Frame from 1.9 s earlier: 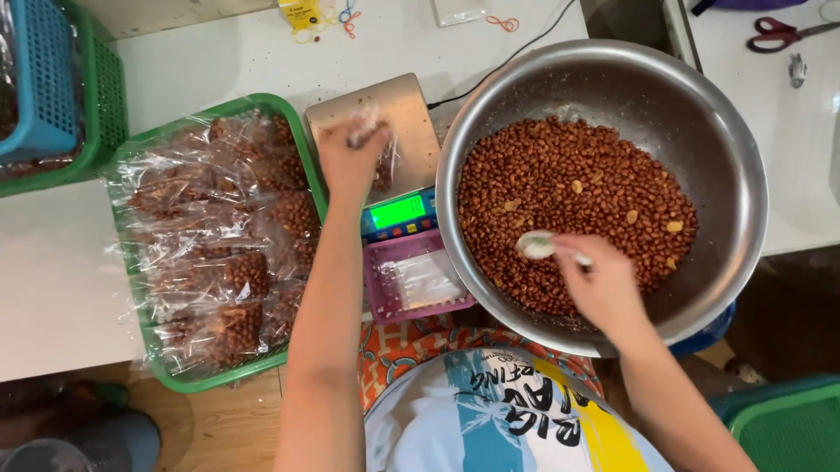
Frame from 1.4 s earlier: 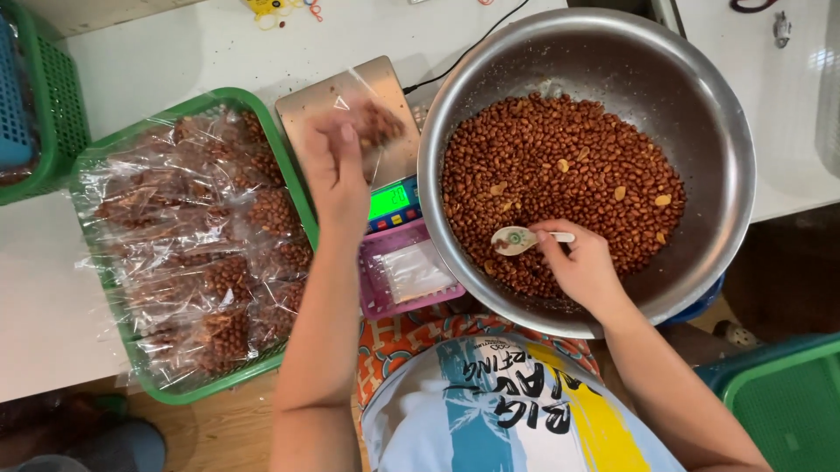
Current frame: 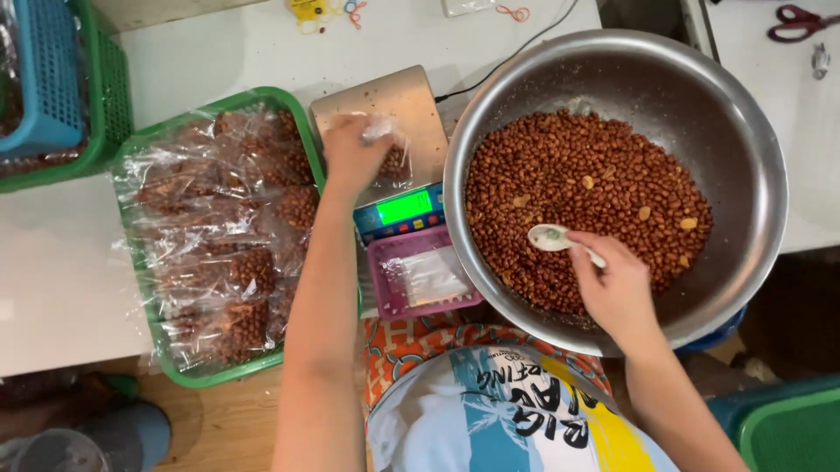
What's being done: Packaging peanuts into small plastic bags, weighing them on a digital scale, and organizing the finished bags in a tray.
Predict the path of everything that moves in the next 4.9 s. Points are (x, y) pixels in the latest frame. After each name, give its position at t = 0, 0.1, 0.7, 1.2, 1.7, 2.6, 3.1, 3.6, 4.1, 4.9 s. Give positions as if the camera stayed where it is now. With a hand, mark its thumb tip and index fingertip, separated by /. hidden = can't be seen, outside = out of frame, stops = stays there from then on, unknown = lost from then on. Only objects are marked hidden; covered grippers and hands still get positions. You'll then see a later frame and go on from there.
white plastic spoon: (562, 241) (549, 255) (560, 253) (653, 223) (630, 224) (544, 239) (561, 249) (558, 237) (546, 245) (609, 227)
small clear peanut bag: (387, 148) (391, 147) (391, 147) (391, 147) (391, 147) (215, 335) (221, 334) hidden hidden hidden
small clear peanut bag: hidden (354, 117) (461, 174) (549, 249) (429, 171) (382, 138) stops
left hand: (390, 132)/(384, 120) (364, 119)/(360, 97) (468, 198)/(423, 139) (538, 282)/(547, 217) (440, 158)/(452, 163) (247, 328)/(234, 318) (264, 323)/(244, 317) (431, 266)/(428, 249) (414, 264)/(418, 265) (495, 241)/(485, 244)
right hand: (576, 247)/(567, 235) (563, 254)/(554, 245) (585, 246)/(573, 244) (681, 232)/(668, 220) (641, 243)/(636, 231) (559, 245)/(553, 233) (570, 250)/(568, 241) (579, 234)/(569, 233) (552, 237)/(544, 242) (642, 217)/(620, 216)

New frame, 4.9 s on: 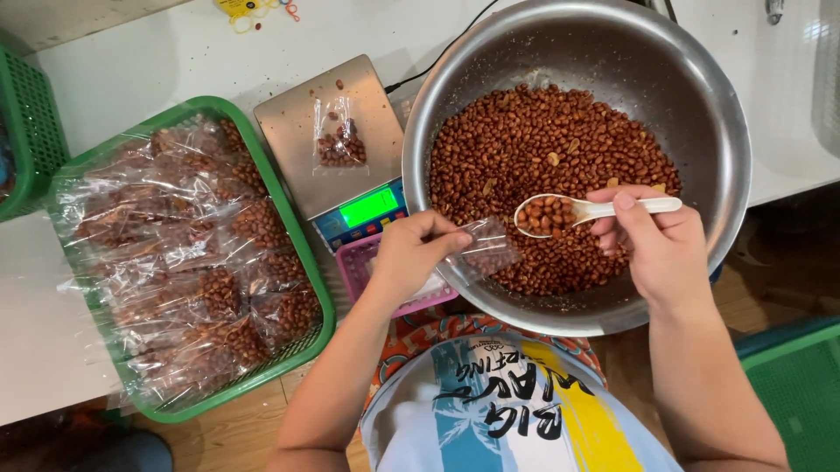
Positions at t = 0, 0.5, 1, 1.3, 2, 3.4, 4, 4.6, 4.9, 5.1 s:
white plastic spoon: (584, 211) (575, 228) (468, 144) (349, 72) (519, 184) (527, 239) (595, 209) (509, 255) (516, 249) (521, 250)
small clear peanut bag: (340, 138) (340, 138) (340, 138) (340, 138) (340, 138) (397, 223) (494, 239) (334, 155) stops
small clear peanut bag: (480, 248) (536, 238) (369, 239) (363, 311) (322, 156) (331, 161) (331, 161) (276, 113) (335, 133) (390, 171)
left hand: (469, 240)/(459, 243) (525, 243)/(528, 222) (335, 228)/(346, 222) (339, 314)/(339, 287) (330, 144)/(334, 151) (417, 247)/(376, 191) (496, 248)/(499, 216) (273, 115)/(276, 93) (306, 139)/(311, 131) (388, 197)/(340, 153)
right hand: (616, 198)/(594, 199) (594, 251)/(582, 245) (481, 150)/(467, 140) (350, 65)/(342, 61) (533, 182)/(524, 173) (549, 229)/(536, 228) (608, 233)/(602, 222) (520, 251)/(512, 243) (530, 241)/(521, 238) (532, 239)/(524, 238)

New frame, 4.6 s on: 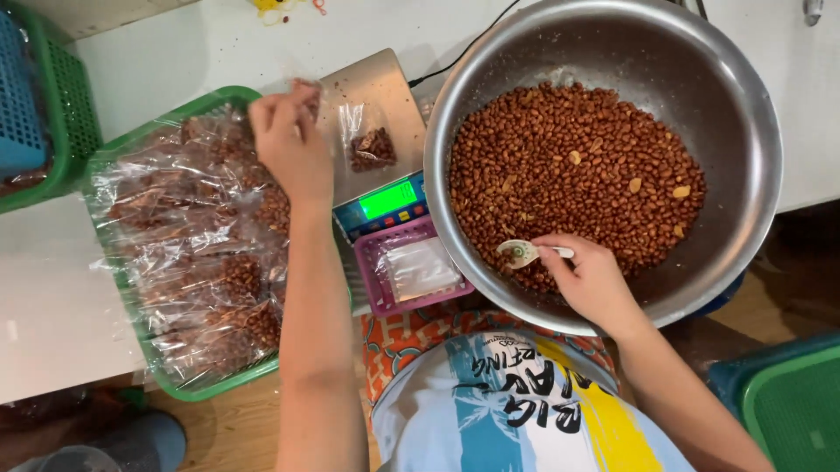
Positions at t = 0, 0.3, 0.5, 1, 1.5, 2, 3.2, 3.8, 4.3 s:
white plastic spoon: (532, 252) (539, 246) (544, 247) (551, 243) (613, 218) (616, 214) (545, 220) (542, 221) (545, 214)
small clear peanut bag: (369, 142) (369, 142) (369, 142) (369, 142) (369, 142) (369, 142) (235, 335) hidden hidden
small clear peanut bag: (307, 101) (367, 121) (419, 161) (431, 191) (530, 247) (355, 119) (384, 139) stops
left hand: (304, 103)/(308, 81) (338, 127)/(344, 119) (415, 187)/(370, 142) (442, 215)/(414, 162) (526, 278)/(534, 213) (370, 116)/(383, 125) (285, 320)/(254, 309) (428, 264)/(422, 244) (421, 260)/(419, 249)
right hand: (543, 248)/(535, 240) (554, 238)/(545, 235) (557, 236)/(548, 235) (571, 231)/(559, 235) (638, 234)/(627, 222) (632, 230)/(627, 219) (563, 226)/(558, 216) (559, 208)/(548, 209) (546, 209)/(538, 213)

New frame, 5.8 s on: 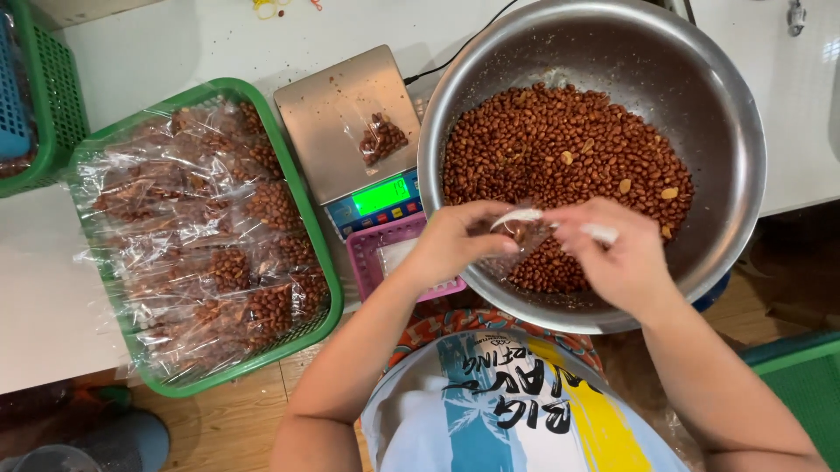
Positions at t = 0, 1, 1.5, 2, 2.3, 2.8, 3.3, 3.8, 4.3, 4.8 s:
white plastic spoon: (551, 220) (585, 216) (543, 216) (559, 156) (513, 201) (544, 220) (578, 203) (555, 221) (595, 189) (538, 224)
small clear peanut bag: (378, 138) (272, 151) (227, 257) hidden hidden hidden hidden hidden hidden hidden
small clear peanut bag: (516, 239) (378, 147) (378, 147) (378, 147) (378, 147) (378, 147) (378, 147) (378, 147) (378, 147) (226, 206)
small clear peanut bag: hidden hidden hidden hidden hidden (401, 237) (477, 237) (520, 235) (368, 130) (364, 150)
left hand: (513, 249)/(517, 218) (257, 156)/(262, 144) (240, 261)/(206, 256) (412, 264)/(411, 249) (413, 256)/(404, 243) (391, 251)/(393, 254) (469, 242)/(463, 238) (536, 247)/(536, 206) (376, 122)/(368, 121) (221, 225)/(236, 194)
right hand: (565, 230)/(551, 221) (609, 225)/(602, 215) (565, 225)/(558, 215) (570, 158)/(564, 156) (527, 189)/(515, 188) (552, 209)/(540, 216) (610, 182)/(587, 189) (567, 247)/(550, 228) (617, 203)/(605, 192) (556, 226)/(547, 219)

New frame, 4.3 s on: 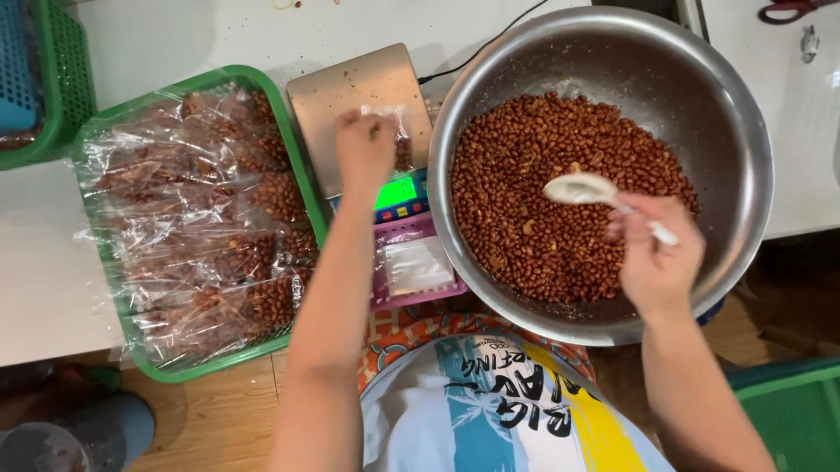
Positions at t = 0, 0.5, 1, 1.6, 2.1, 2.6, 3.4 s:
white plastic spoon: (608, 198) (547, 229) (538, 234) (560, 195) (543, 228) (557, 219) (635, 184)
small clear peanut bag: (400, 151) (235, 192) (281, 288) hidden hidden hidden hidden
small clear peanut bag: (381, 125) (375, 144) stops
small clear peanut bag: hidden hidden hidden hidden hidden (443, 247) (512, 201)
left hand: (390, 117)/(382, 116) (230, 210)/(247, 180) (303, 304)/(292, 287) (412, 257)/(413, 243) (411, 250)/(415, 246) (439, 249)/(436, 241) (502, 190)/(514, 193)
right hand: (630, 213)/(617, 201) (565, 233)/(556, 225) (558, 236)/(547, 228) (574, 197)/(565, 197) (556, 214)/(543, 220) (585, 205)/(569, 207) (655, 226)/(638, 211)

